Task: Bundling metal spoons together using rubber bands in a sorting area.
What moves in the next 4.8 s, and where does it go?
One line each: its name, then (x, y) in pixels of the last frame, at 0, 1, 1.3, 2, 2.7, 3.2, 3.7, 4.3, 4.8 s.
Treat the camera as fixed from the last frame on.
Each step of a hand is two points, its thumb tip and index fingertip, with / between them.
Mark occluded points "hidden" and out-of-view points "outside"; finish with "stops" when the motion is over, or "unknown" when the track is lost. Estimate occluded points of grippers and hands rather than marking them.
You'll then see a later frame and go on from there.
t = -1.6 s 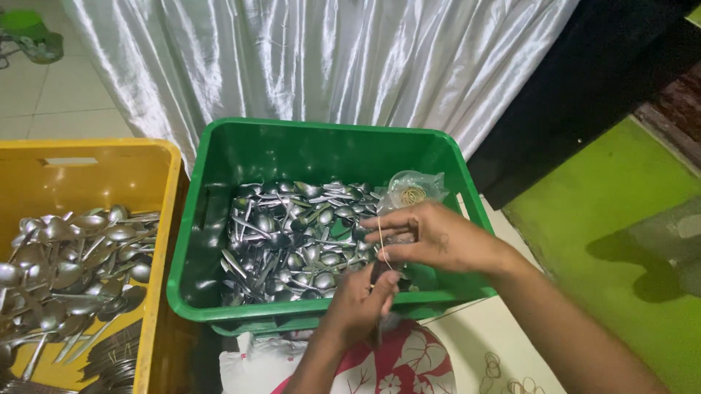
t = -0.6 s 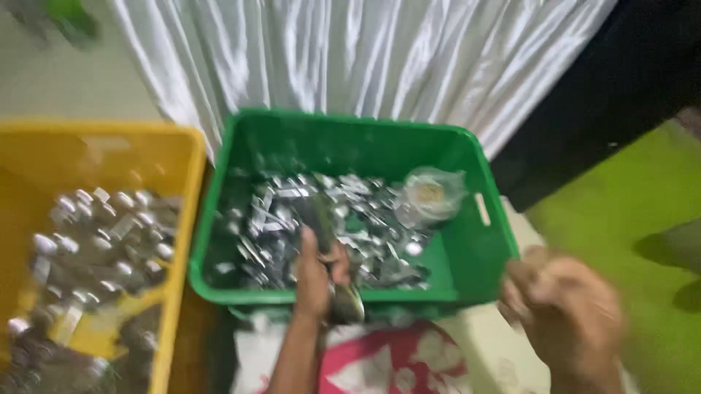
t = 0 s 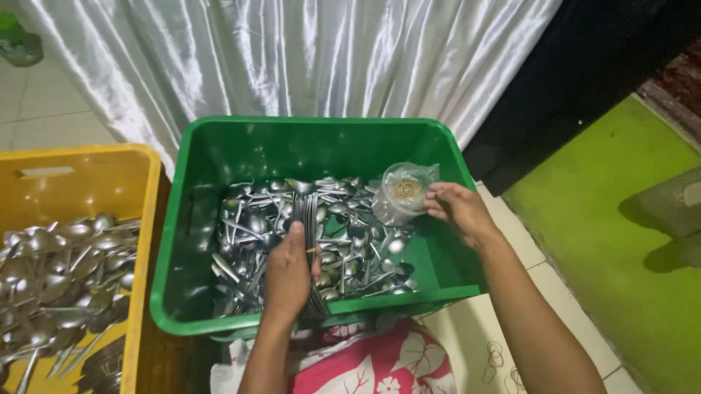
bundle of metal spoons: (308, 250) (326, 227) (326, 230) (323, 253) (352, 247) (359, 249) (368, 241) (374, 234) (371, 240)
yellow rubber band: hidden hidden (413, 198) (402, 225) (360, 230) (380, 223) (387, 218) (395, 208) (407, 212)
left hand: (295, 224)/(319, 262) (327, 223)/(332, 241) (331, 229)/(337, 242) (305, 248)/(334, 235) (343, 246)/(355, 251) (295, 220)/(293, 225) (383, 292)/(373, 281) (387, 284)/(375, 262) (365, 286)/(371, 263)
right hand: (439, 194)/(434, 186) (421, 179)/(421, 181) (418, 204)/(429, 206) (404, 223)/(391, 195) (349, 229)/(342, 209) (360, 218)/(359, 196) (368, 213)/(368, 191) (384, 206)/(380, 184) (398, 247)/(390, 191)

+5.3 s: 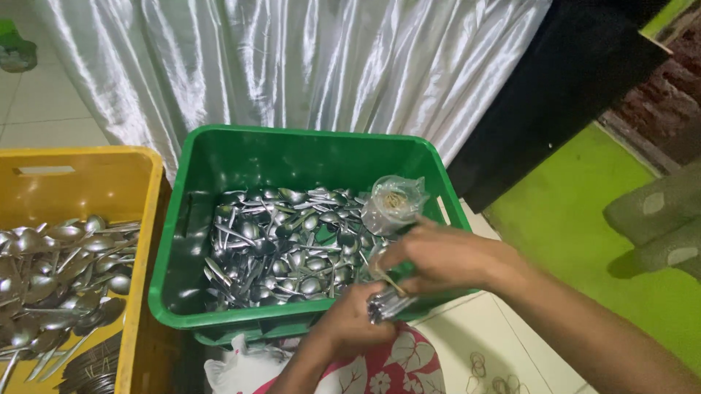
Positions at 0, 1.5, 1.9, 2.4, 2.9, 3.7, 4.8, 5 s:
bundle of metal spoons: (388, 302) (350, 276) (342, 273) (333, 267) (363, 281) (365, 291) (371, 290) (375, 285)
yellow rubber band: (390, 280) (360, 254) (346, 282) (356, 283) (372, 278) (377, 265) (387, 288) (398, 267)
left hand: (386, 329)/(390, 317) (349, 312)/(350, 298) (348, 306)/(351, 293) (338, 309)/(342, 289) (361, 322)/(357, 305) (374, 291)/(370, 315) (362, 284)/(375, 314) (373, 293)/(358, 315)
right hand: (407, 295)/(397, 287) (364, 247)/(344, 209) (395, 222)/(401, 244) (479, 284)/(485, 308) (388, 258)/(382, 210) (374, 270)/(359, 237) (430, 291)/(421, 253) (404, 272)/(397, 240)

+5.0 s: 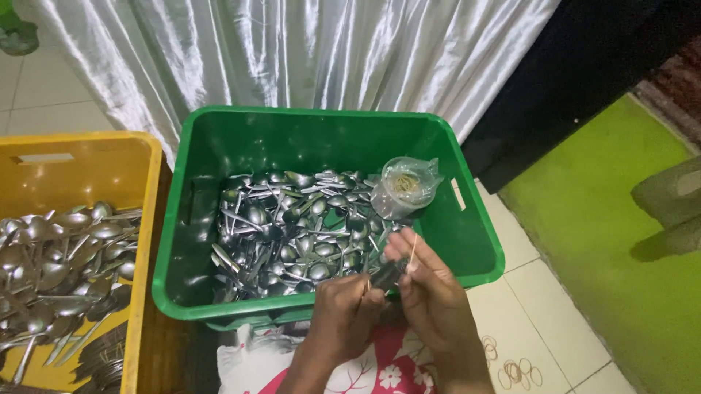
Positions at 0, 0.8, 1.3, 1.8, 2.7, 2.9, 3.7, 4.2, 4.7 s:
bundle of metal spoons: (383, 279) (382, 291) (387, 290) (282, 317) (104, 354) (103, 353) hidden hidden hidden
yellow rubber band: (407, 260) (387, 278) (385, 292) (303, 340) hidden hidden hidden hidden hidden
left hand: (382, 288)/(365, 310) (387, 288)/(387, 310) (388, 317)/(383, 291) (275, 307)/(302, 302) (87, 367)/(73, 360) (86, 385)/(72, 351) (286, 349)/(285, 343) (235, 358)/(227, 349) (258, 214)/(258, 212)
right hand: (414, 267)/(407, 232) (391, 269)/(383, 261) (406, 282)/(397, 271) (325, 355)/(323, 329) (439, 244)/(431, 240) (442, 256)/(433, 251) (403, 290)/(391, 286) (387, 257)/(370, 260) (329, 205)/(334, 176)

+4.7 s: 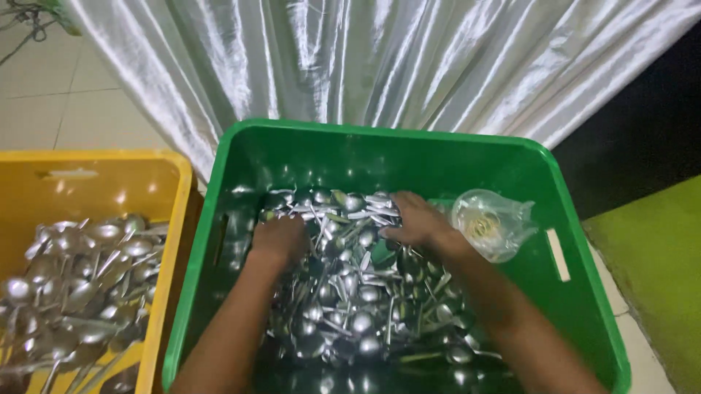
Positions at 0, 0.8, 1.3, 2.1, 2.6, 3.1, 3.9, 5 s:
clear plastic tub with bag of rubber bands: (484, 227) (484, 227) (485, 222) (499, 178) (507, 177) (504, 176) (484, 191) (486, 189)
left hand: (297, 241)/(296, 236) (295, 228)/(289, 225) (301, 223)/(291, 220) (464, 220)/(454, 218) (446, 302)/(442, 283) (475, 263)/(468, 244) (372, 257)/(368, 244) (337, 249)/(327, 238)
right hand: (382, 239)/(391, 197) (354, 293)/(359, 265) (457, 259)/(459, 227) (475, 205)/(493, 199) (477, 201)/(482, 195) (477, 192)/(486, 191) (458, 202)/(480, 204) (424, 248)/(408, 227)

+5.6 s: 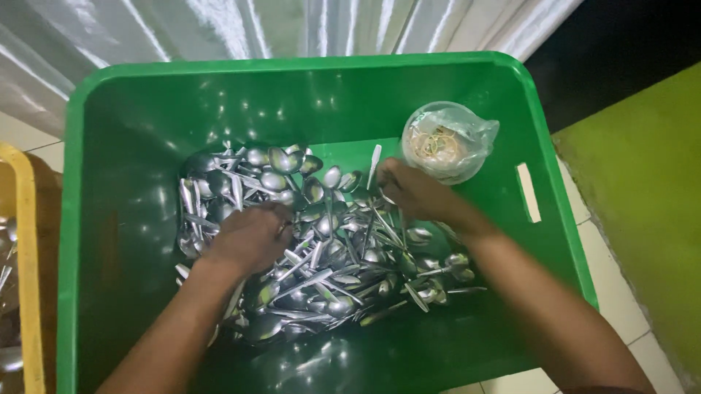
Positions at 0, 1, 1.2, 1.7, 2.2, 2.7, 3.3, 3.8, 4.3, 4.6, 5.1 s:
handful of metal spoons: hidden (436, 187) (420, 175) (466, 157) (464, 154) (489, 159) (437, 189) (467, 159) (441, 172) (467, 168) (475, 172)
metal spoon: hidden (329, 207) (337, 206) (342, 178) hidden hidden hidden hidden hidden hidden hidden
left hand: (292, 232)/(286, 223) (288, 239)/(289, 239) (305, 247)/(302, 244) (298, 249)/(302, 233) (370, 186)/(370, 189) (358, 196)/(348, 179) (389, 138)/(379, 126) (351, 172)/(329, 177) (405, 139)/(401, 140) (347, 154)/(345, 158) (363, 136)/(354, 123)
right hand: (379, 197)/(375, 184) (400, 177)/(400, 167) (387, 173)/(398, 157) (508, 107)/(507, 86) (485, 113)/(485, 92) (488, 105)/(481, 90) (404, 174)/(403, 145) (447, 117)/(440, 105) (404, 161)/(408, 134) (476, 120)/(458, 106) (442, 138)/(441, 125)

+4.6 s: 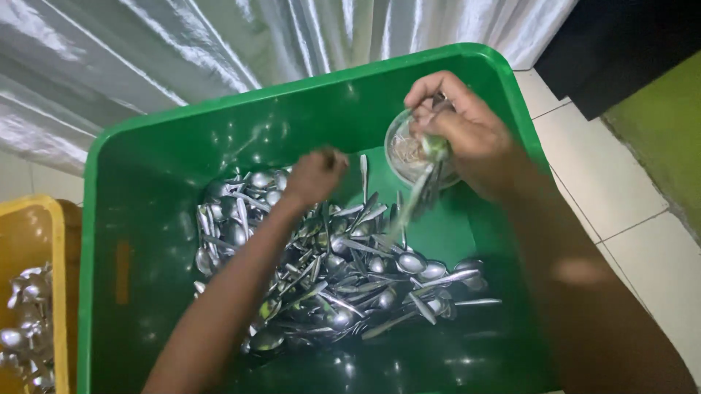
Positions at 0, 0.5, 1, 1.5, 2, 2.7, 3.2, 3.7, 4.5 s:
handful of metal spoons: (427, 170) (442, 173) (425, 154) (415, 168) (412, 186) (446, 175) (435, 182) (382, 195) (375, 219)
metal spoon: hidden (355, 150) (403, 137) (420, 179) hidden hidden hidden hidden hidden
metal spoon: hidden hidden hidden hidden hidden hidden hidden (287, 207) (265, 191)
left hand: (340, 163)/(342, 166) (354, 143)/(346, 131) (385, 168)/(372, 155) (350, 213)/(348, 182) (263, 151)/(263, 154) (379, 224)/(373, 198) (305, 163)/(297, 158) (249, 181)/(252, 185) (276, 191)/(257, 199)
right hand: (429, 119)/(409, 107) (400, 141)/(403, 127) (403, 101)/(414, 98) (426, 88)/(414, 100) (370, 157)/(386, 142) (429, 122)/(421, 81) (392, 130)/(392, 113) (358, 135)/(366, 130) (367, 134)/(374, 148)

